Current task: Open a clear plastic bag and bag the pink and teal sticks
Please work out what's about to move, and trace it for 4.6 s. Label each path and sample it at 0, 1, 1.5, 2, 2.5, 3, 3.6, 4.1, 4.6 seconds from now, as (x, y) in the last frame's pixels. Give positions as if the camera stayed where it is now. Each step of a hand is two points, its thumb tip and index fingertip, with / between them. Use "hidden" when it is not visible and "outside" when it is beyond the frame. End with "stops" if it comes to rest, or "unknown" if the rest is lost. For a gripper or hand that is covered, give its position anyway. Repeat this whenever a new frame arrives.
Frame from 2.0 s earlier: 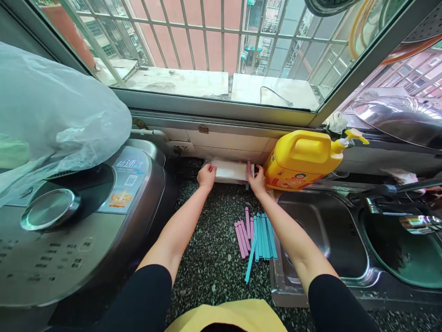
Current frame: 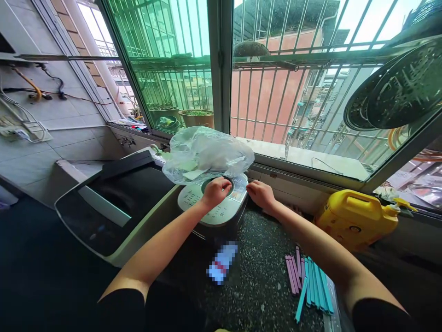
small clear plastic bag: hidden (239, 162) (279, 235) (288, 311) outside outside outside (304, 291) (302, 265)
left hand: (230, 186)/(231, 189) (233, 164)/(232, 167) (268, 221)/(266, 213) (263, 267)/(254, 276) (251, 323)/outside (235, 296)/(234, 310) (329, 297)/(318, 297) (292, 240)/(287, 250) (282, 227)/(282, 235)
right hand: (247, 188)/(246, 190) (240, 163)/(242, 161) (288, 208)/(302, 228) (306, 294)/(318, 310) (294, 331)/(288, 325) outside (335, 304)/(338, 311) (363, 310)/(348, 293) (354, 283)/(351, 282)

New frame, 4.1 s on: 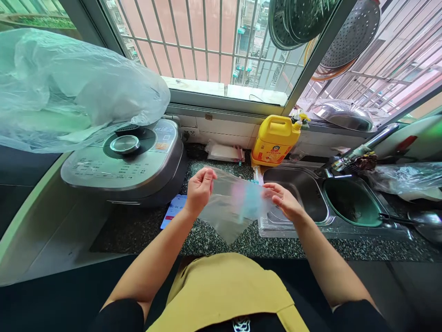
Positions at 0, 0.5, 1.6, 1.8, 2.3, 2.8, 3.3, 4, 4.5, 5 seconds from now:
small clear plastic bag: (231, 204) (232, 186) (254, 169) (254, 170) (247, 168) (258, 164) (256, 164) (235, 174) (236, 171) (248, 170)
left hand: (214, 168)/(215, 180) (207, 161)/(213, 170) (214, 184)/(213, 186) (213, 186)/(211, 190) (198, 186)/(196, 186) (231, 197)/(222, 191) (241, 182)/(245, 183) (227, 179)/(224, 187) (232, 170)/(229, 176) (215, 177)/(212, 182)
right hand: (269, 197)/(264, 192) (267, 183)/(267, 184) (271, 140)/(269, 150) (273, 140)/(272, 149) (276, 133)/(273, 143) (292, 123)/(286, 136) (286, 135)/(281, 145) (249, 175)/(246, 179) (243, 159)/(245, 167) (270, 140)/(271, 149)

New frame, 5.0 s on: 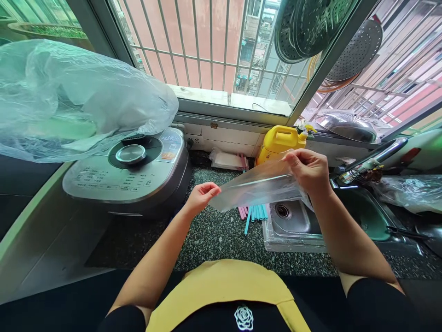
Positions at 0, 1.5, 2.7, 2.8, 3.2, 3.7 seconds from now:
small clear plastic bag: (259, 184) (260, 177) (252, 206) (250, 206) (242, 213) (222, 202)
left hand: (223, 190)/(220, 194) (237, 181)/(235, 172) (234, 169)/(234, 174) (233, 169)/(233, 174) (224, 175)/(228, 180) (207, 213)/(206, 216)
right hand: (284, 155)/(284, 163) (287, 164)/(284, 167) unknown

